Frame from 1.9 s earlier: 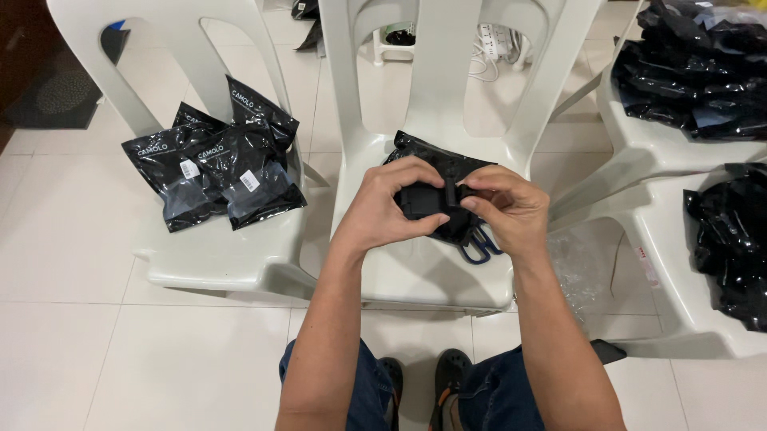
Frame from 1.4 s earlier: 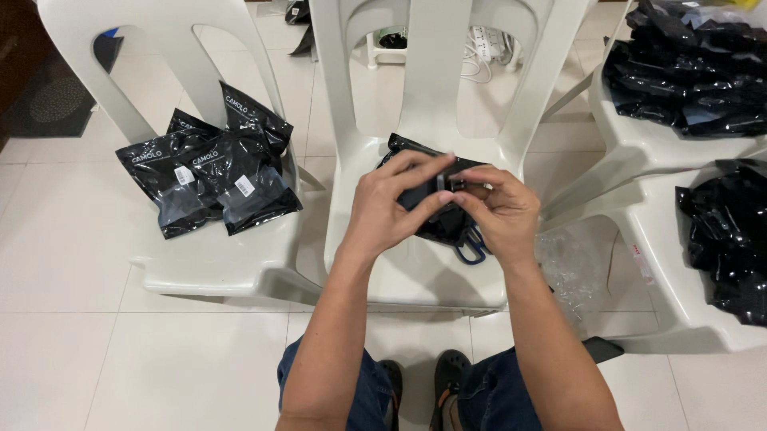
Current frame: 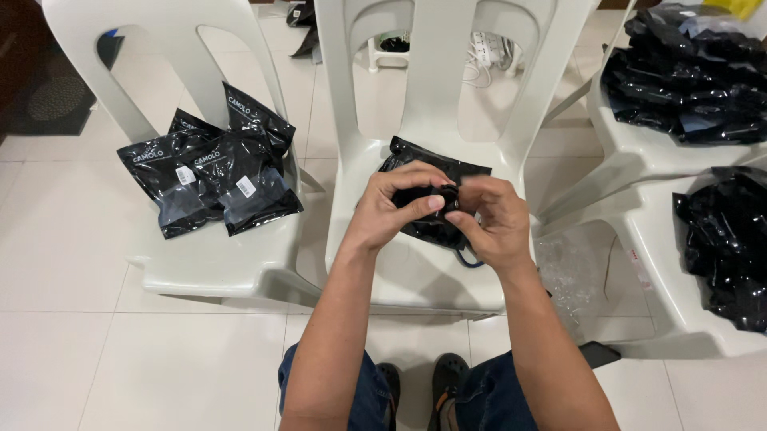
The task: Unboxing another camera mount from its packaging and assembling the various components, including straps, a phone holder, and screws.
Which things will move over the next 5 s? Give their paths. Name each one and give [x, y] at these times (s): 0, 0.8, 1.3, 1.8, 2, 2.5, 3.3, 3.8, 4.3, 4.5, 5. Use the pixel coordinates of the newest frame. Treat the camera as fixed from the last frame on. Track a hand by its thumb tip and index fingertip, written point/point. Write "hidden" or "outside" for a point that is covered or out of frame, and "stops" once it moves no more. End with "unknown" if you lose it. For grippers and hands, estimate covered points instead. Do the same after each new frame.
black phone holder clamp: [421, 198] [416, 205] [413, 203] [419, 203] [417, 198] [416, 213] [426, 189] [429, 187] [429, 180] [423, 177] [415, 141]
left hand: [447, 204]/[447, 187] [439, 230]/[441, 190] [440, 225]/[439, 188] [449, 225]/[446, 187] [443, 217]/[445, 181] [430, 232]/[434, 195] [428, 177]/[424, 164] [426, 172]/[421, 159] [426, 167]/[416, 147] [437, 178]/[417, 136] [436, 168]/[424, 136]
right hand: [452, 210]/[464, 187] [440, 213]/[447, 204] [438, 205]/[442, 202] [448, 202]/[451, 199] [447, 195]/[447, 192] [442, 220]/[449, 201] [458, 203]/[467, 191] [457, 197]/[464, 187] [459, 195]/[470, 175] [458, 190]/[464, 172] [432, 198]/[438, 168]

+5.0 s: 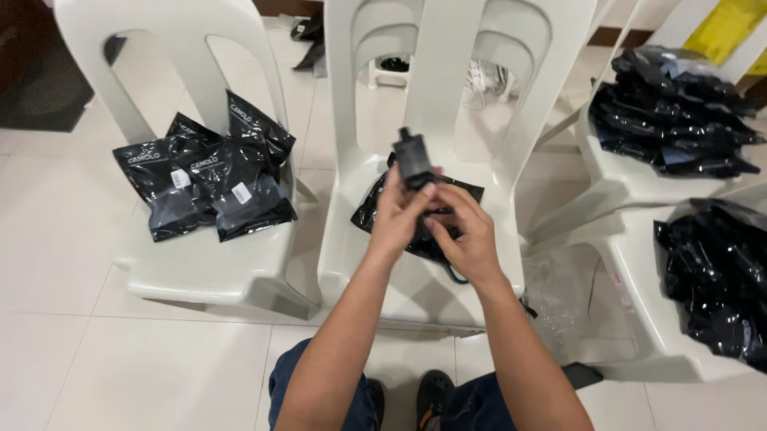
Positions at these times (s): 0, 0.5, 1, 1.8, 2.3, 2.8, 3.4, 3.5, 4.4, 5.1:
black phone holder clamp: [413, 160] [397, 179] [387, 188] [411, 197] [421, 221] [417, 191] [422, 192] [429, 193] [444, 204] [438, 198]
black strap with mount base: [428, 237] [428, 237] [442, 210] [447, 207] [419, 247] [427, 161] [432, 162] [435, 162] [463, 206] [383, 154]
left hand: [432, 187]/[421, 156] [408, 196]/[407, 185] [393, 183]/[405, 184] [410, 177]/[429, 180] [437, 233]/[428, 233] [416, 184]/[418, 172] [420, 189]/[423, 173] [430, 194]/[429, 174] [413, 191]/[433, 199] [395, 164]/[392, 143]
right hand: [427, 215]/[434, 188] [453, 217]/[471, 191] [459, 193]/[456, 179] [459, 188]/[464, 177] [430, 213]/[431, 204] [446, 193]/[440, 195] [445, 205]/[450, 184] [436, 213]/[456, 167] [487, 181]/[474, 196] [427, 214]/[459, 184]

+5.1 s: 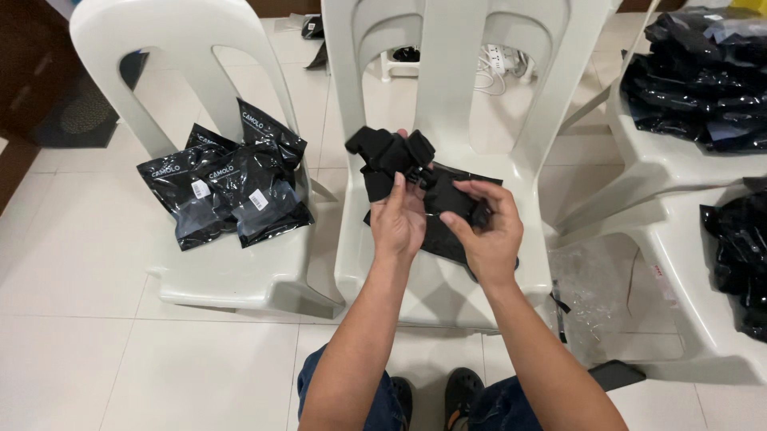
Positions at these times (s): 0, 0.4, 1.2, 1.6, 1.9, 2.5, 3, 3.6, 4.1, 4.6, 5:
black phone holder clamp: [451, 199] [452, 219] [454, 232] [454, 234] [454, 235] [466, 231] [515, 214] [508, 218] [515, 214] [528, 205] [485, 163]
black strap with mount base: [388, 157] [392, 156] [395, 164] [397, 165] [400, 167] [407, 173] [431, 168] [421, 173] [438, 174] [452, 182] [418, 158]
left hand: [401, 166]/[398, 144] [398, 168]/[394, 143] [397, 177]/[379, 144] [400, 182]/[386, 149] [404, 185]/[394, 152] [416, 186]/[418, 156] [442, 205]/[442, 235] [441, 196]/[429, 247] [449, 197]/[436, 247] [466, 208]/[449, 249] [429, 195]/[426, 181]
right hand: [439, 215]/[473, 183] [436, 227]/[456, 218] [437, 237]/[455, 240] [437, 238]/[454, 243] [437, 239]/[454, 244] [449, 232]/[466, 233] [529, 200]/[521, 208] [515, 203]/[517, 217] [524, 193]/[528, 209] [528, 181]/[532, 182] [471, 127]/[482, 115]

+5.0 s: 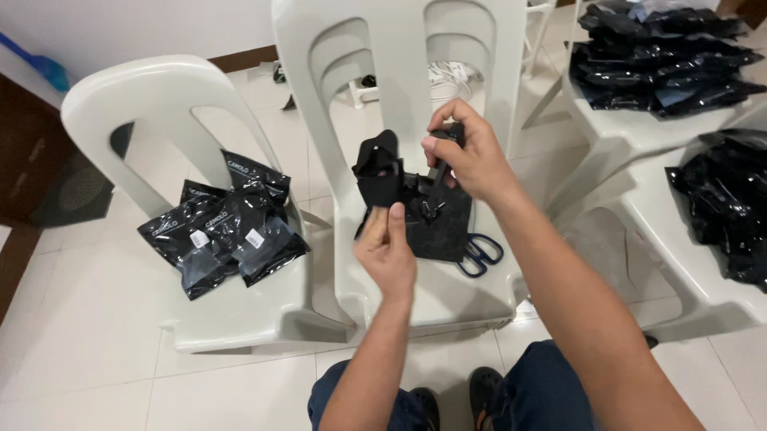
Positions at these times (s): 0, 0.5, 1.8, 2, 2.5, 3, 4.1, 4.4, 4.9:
black phone holder clamp: [442, 168] [425, 170] [391, 165] [395, 165] [390, 169] [429, 125] [500, 176] [458, 215] [497, 210]
black strap with mount base: [383, 175] [351, 198] [377, 241] [376, 242] [376, 246] [295, 154] [387, 191] [360, 211] [380, 254]
left hand: [400, 205]/[395, 193] [386, 215]/[391, 215] [383, 225]/[388, 205] [387, 230]/[388, 207] [396, 232]/[385, 212] [344, 156]/[290, 84] [439, 228]/[374, 112] [405, 230]/[354, 141] [405, 290]/[379, 194]
right hand: [423, 140]/[431, 127] [417, 129]/[423, 127] [344, 147]/[359, 150] [354, 144]/[369, 150] [347, 145]/[355, 147] [485, 86]/[447, 69] [560, 145]/[524, 125] [512, 195]/[486, 176] [528, 185]/[517, 161]

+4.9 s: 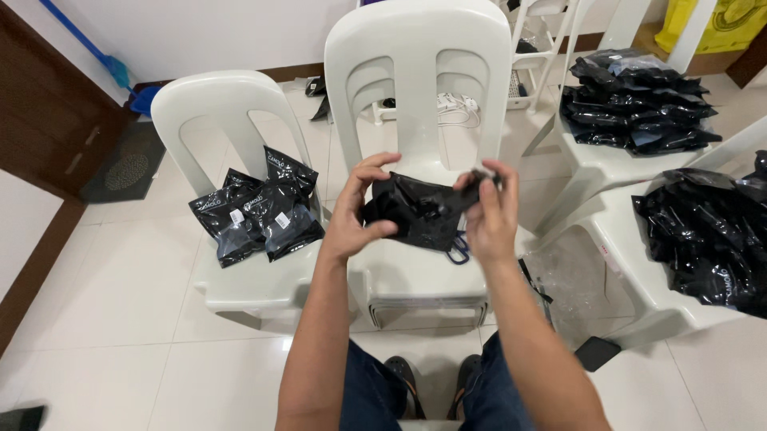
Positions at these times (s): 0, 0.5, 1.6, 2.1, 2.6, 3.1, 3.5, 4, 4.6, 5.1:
black phone holder clamp: [470, 195] [452, 170] [439, 190] [444, 191] [448, 189] [389, 166] [374, 152] [384, 144] [424, 164] [428, 167]
black strap with mount base: [388, 208] [383, 221] [383, 244] [389, 243] [394, 236] [378, 230] [368, 220] [376, 206] [404, 226] [415, 231]
black thumb screw: [419, 207] [419, 207] [419, 207] [419, 207] [419, 207] [419, 207] [424, 215] [433, 227] [439, 218] [440, 219]
left hand: [401, 231]/[391, 172] [395, 218]/[392, 211] [403, 243]/[397, 243] [410, 245]/[402, 238] [411, 238]/[404, 235] [387, 222]/[381, 221] [381, 216]/[369, 216] [388, 198]/[383, 199] [405, 213]/[406, 224] [416, 218]/[415, 228]
right hand: [490, 178]/[486, 163] [432, 204]/[449, 135] [423, 226]/[412, 210] [427, 227]/[420, 210] [430, 211]/[424, 206] [436, 175]/[438, 173] [427, 219]/[432, 211] [424, 223]/[429, 215] [441, 219]/[437, 206] [440, 219]/[446, 225]

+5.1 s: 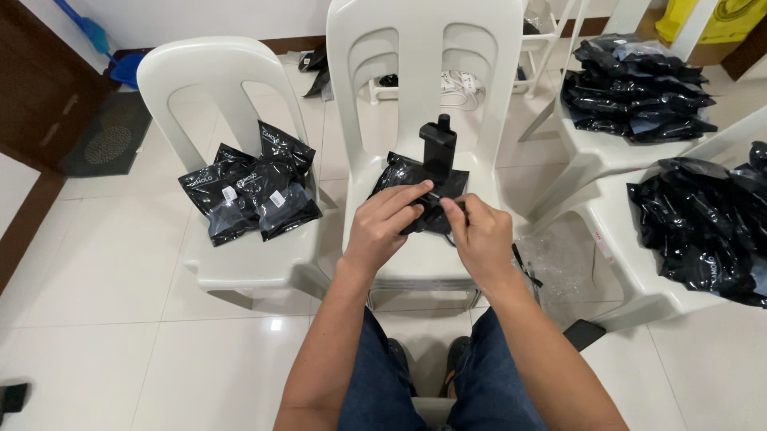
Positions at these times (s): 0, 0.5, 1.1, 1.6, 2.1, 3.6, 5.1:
black phone holder clamp: [439, 147] [437, 154] [436, 156] [428, 159] [433, 161] [442, 161] [431, 167]
black thumb screw: [446, 202] [446, 209] [445, 210] [439, 215] [438, 213] [447, 211] [442, 220]
right hand: [447, 202]/[452, 208] [432, 224]/[443, 199] [437, 224]/[444, 202] [428, 225]/[446, 202] [440, 218]/[450, 220] [454, 208]/[450, 225] [422, 232]/[442, 212]

